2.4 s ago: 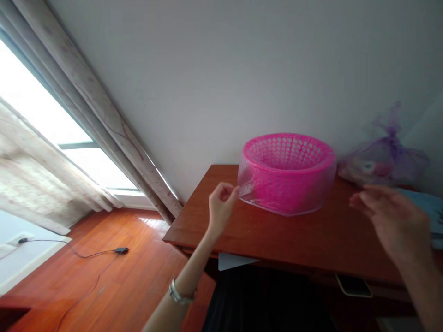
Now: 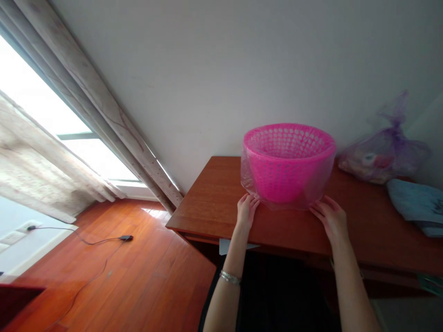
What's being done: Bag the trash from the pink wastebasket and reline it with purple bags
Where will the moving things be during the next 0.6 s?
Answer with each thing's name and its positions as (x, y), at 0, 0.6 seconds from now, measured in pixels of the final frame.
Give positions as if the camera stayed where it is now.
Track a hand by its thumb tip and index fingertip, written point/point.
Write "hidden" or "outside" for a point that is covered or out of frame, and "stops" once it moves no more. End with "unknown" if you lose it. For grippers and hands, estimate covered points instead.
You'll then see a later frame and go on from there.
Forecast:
left hand: (255, 195)/(252, 195) (243, 184)/(244, 185)

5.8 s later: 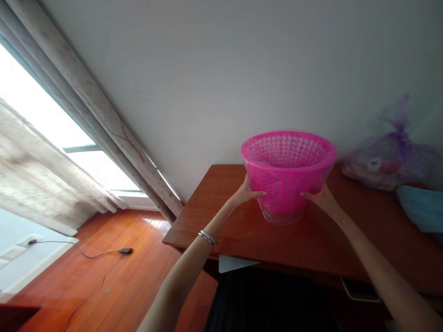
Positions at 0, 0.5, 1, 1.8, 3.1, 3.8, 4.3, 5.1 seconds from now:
empty translucent purple bag: (287, 179) (288, 180) (288, 182) (287, 171) (291, 161) (288, 161) stops
right hand: (300, 192)/(311, 170) (300, 193)/(312, 169) (329, 216)/(322, 216) (321, 213)/(311, 201) (344, 196)/(333, 182) (300, 163)/(304, 163) (305, 160)/(312, 166) (303, 160)/(310, 165)

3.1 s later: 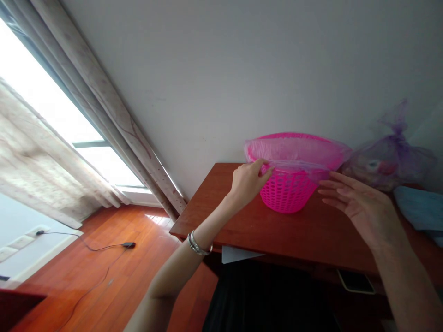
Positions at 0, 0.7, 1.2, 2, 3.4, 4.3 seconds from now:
left hand: (272, 169)/(268, 164) (278, 155)/(274, 157) (273, 159)/(272, 162) (263, 152)/(263, 153) (268, 180)/(268, 178) (260, 181)/(261, 181)
right hand: (340, 188)/(331, 177) (302, 160)/(305, 160) (307, 158)/(313, 163) (305, 157)/(311, 162) (333, 156)/(333, 162) (331, 158)/(335, 165)

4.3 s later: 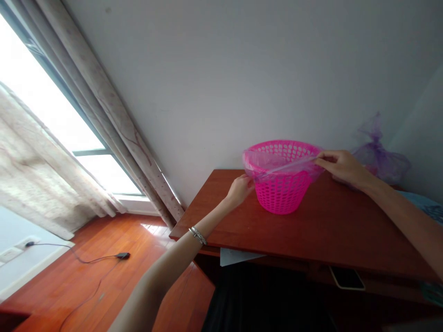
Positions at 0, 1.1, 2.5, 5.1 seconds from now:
empty translucent purple bag: (282, 164) (279, 165) (280, 154) (276, 104)
left hand: (255, 183)/(256, 184) (246, 177)/(248, 177) (243, 138)/(241, 142) (242, 15)/(250, 17)
right hand: (313, 161)/(317, 167) (311, 166)/(312, 169) (321, 150)/(323, 154) (314, 9)/(317, 0)

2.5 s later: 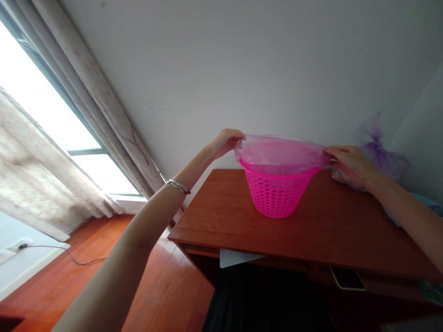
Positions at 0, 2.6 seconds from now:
empty translucent purple bag: (281, 154) (278, 102)
left hand: (243, 137)/(241, 141) (244, 7)/(252, 10)
right hand: (323, 150)/(325, 153) (319, 1)/outside

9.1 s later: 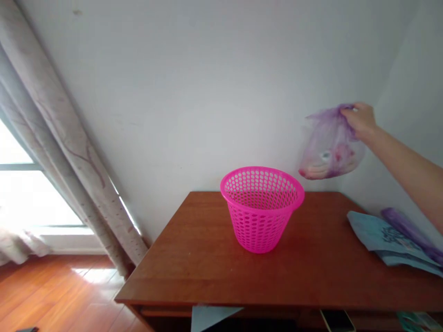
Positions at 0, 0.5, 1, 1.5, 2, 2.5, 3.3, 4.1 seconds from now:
purple bag filled with trash: (332, 148) (268, 165) (263, 198) (266, 200) (267, 195) (266, 199) (267, 189) (267, 185)
right hand: (350, 106)/(349, 114) (280, 118)/(279, 117) (256, 188)/(258, 186) (263, 182)/(264, 184) (278, 178)/(280, 179) (274, 181)/(271, 170) (288, 171)/(285, 165) (329, 136)/(319, 140)

